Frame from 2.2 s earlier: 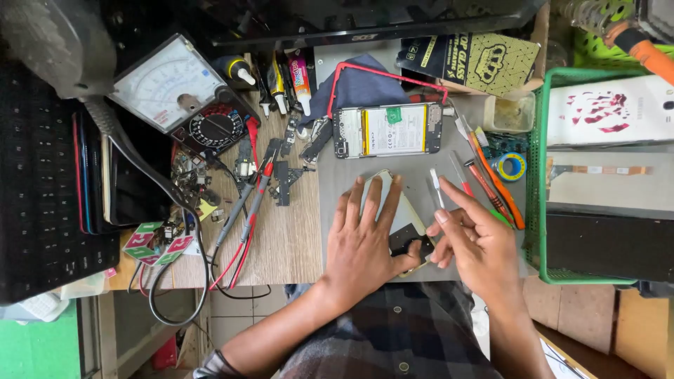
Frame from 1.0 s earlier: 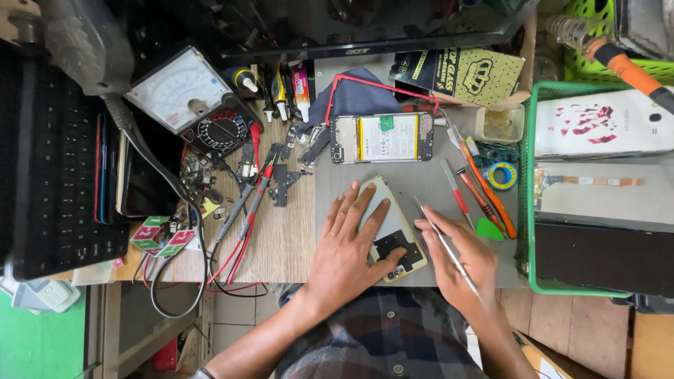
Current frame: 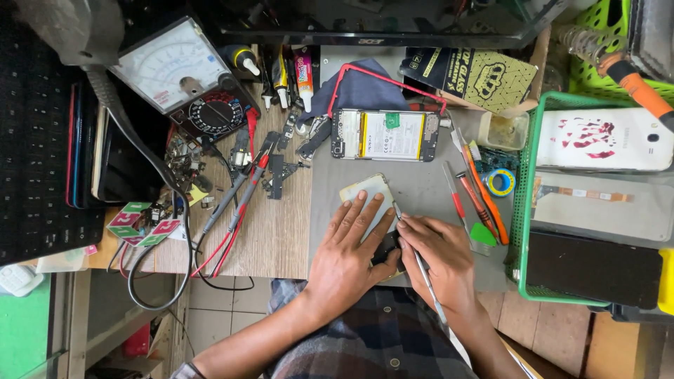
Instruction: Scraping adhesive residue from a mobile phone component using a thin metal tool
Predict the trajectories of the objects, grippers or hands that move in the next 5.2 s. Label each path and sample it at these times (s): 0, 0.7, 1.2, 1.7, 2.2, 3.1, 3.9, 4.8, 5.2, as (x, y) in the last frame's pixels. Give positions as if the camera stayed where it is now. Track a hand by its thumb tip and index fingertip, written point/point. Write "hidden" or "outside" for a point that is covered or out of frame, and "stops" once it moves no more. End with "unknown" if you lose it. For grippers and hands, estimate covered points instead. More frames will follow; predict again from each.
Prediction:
thin metal scraping tool: (421, 265) (424, 261) (422, 251) (423, 259) (420, 257) (416, 254) (412, 249) (418, 260) (417, 256)
right hand: (403, 239)/(399, 224) (406, 237)/(401, 227) (403, 227)/(400, 217) (401, 236)/(401, 225) (403, 234)/(398, 220) (399, 233)/(396, 219) (396, 224)/(391, 211) (400, 229)/(396, 218) (402, 233)/(397, 220)

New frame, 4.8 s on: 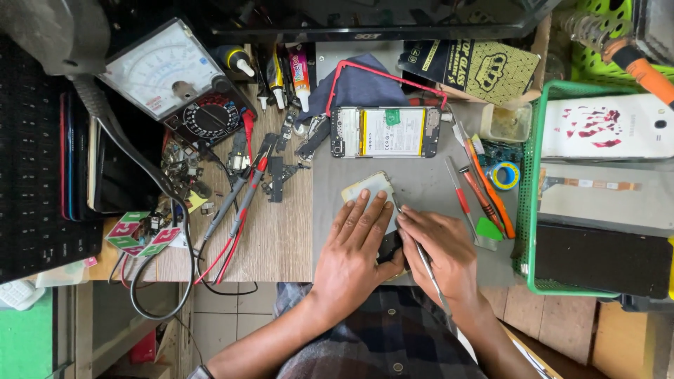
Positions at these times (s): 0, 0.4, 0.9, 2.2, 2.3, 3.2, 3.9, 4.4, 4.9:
thin metal scraping tool: (423, 259) (422, 255) (419, 251) (420, 251) (421, 251) (422, 252) (416, 239) (420, 248) (417, 238)
right hand: (404, 228)/(398, 218) (405, 232)/(399, 220) (401, 227)/(397, 214) (403, 225)/(395, 220) (403, 224)/(397, 219) (400, 221)/(394, 219) (397, 210)/(394, 199) (401, 221)/(396, 209) (400, 213)/(395, 200)

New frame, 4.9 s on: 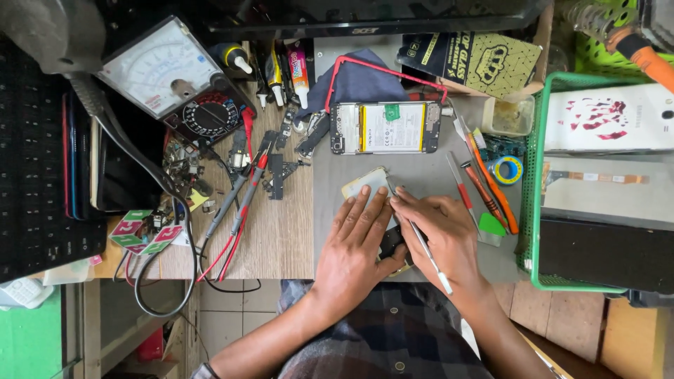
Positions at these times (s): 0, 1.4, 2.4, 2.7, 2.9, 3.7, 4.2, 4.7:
thin metal scraping tool: (418, 235) (416, 229) (422, 241) (419, 236) (424, 244) (425, 247) (418, 237) (420, 241)

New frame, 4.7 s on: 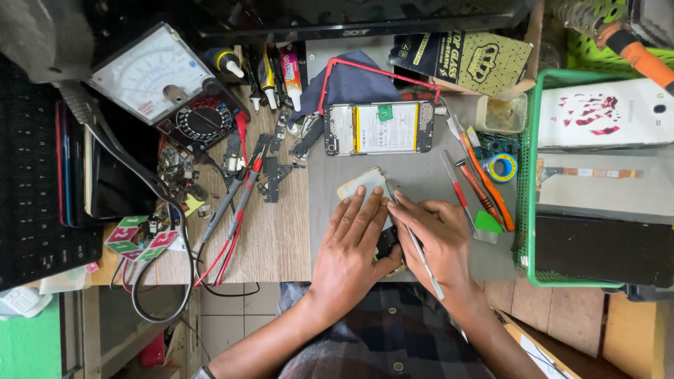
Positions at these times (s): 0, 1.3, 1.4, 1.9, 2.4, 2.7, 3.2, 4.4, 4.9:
thin metal scraping tool: (414, 240) (413, 237) (417, 244) (445, 245) (448, 254) (449, 252) (448, 274) (432, 266) (432, 267)
left hand: (399, 239)/(387, 203) (400, 240)/(388, 203) (400, 240)/(387, 202) (404, 243)/(389, 181) (408, 241)/(398, 195) (406, 245)/(414, 209) (406, 246)/(408, 217) (407, 246)/(387, 213) (405, 246)/(385, 213)
right hand: (396, 215)/(393, 200) (395, 214)/(391, 197) (398, 219)/(394, 202) (422, 216)/(418, 207) (419, 225)/(417, 218) (427, 235)/(424, 221) (422, 247)/(417, 238) (413, 241)/(409, 231) (410, 242)/(408, 235)

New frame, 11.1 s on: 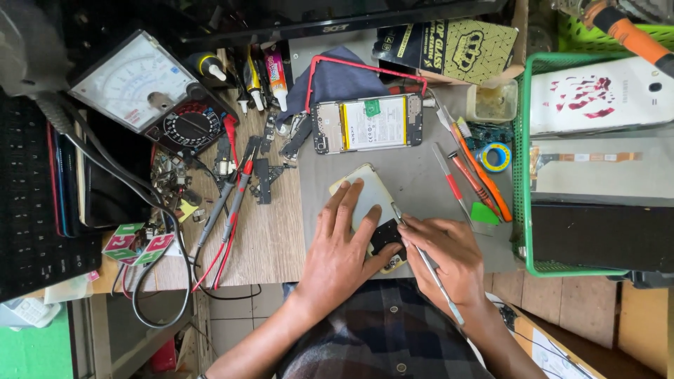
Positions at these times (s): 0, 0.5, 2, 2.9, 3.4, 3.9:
thin metal scraping tool: (427, 263) (426, 262) (418, 250) (411, 244) stops
right hand: (406, 238)/(400, 227) (406, 236)/(400, 225) (398, 222)/(393, 211) (395, 221)/(389, 205) (390, 216)/(386, 200) (390, 224)/(387, 207)

